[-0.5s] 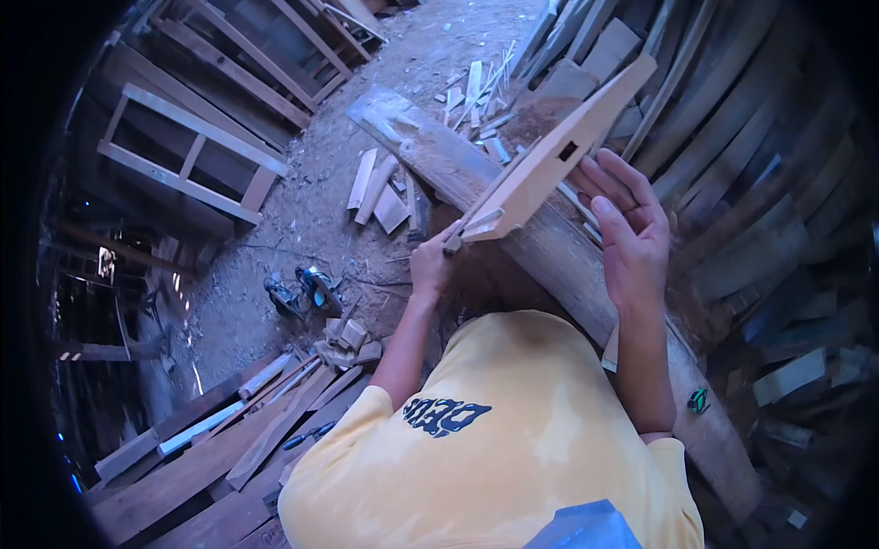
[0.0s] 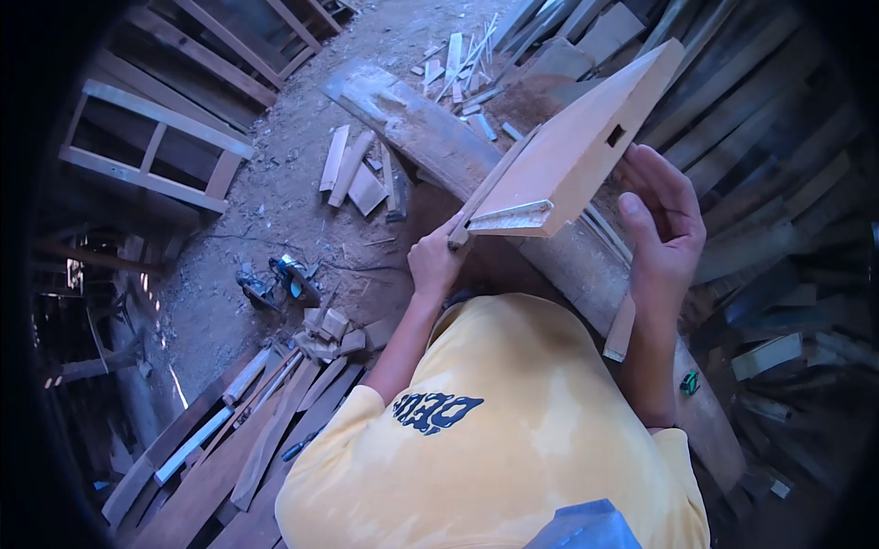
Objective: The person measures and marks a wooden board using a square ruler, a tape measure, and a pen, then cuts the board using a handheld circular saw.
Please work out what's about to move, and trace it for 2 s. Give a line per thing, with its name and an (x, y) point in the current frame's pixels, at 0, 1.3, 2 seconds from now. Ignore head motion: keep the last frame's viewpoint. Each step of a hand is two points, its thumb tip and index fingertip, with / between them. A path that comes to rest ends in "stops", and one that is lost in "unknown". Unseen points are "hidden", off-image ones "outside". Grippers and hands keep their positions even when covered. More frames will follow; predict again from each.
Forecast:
wide wooden board with mortise slot and edge strip: (566, 151) (592, 180) (586, 179)
right hand: (625, 197)/(645, 152) (647, 206)/(667, 160) (641, 193)/(650, 178)

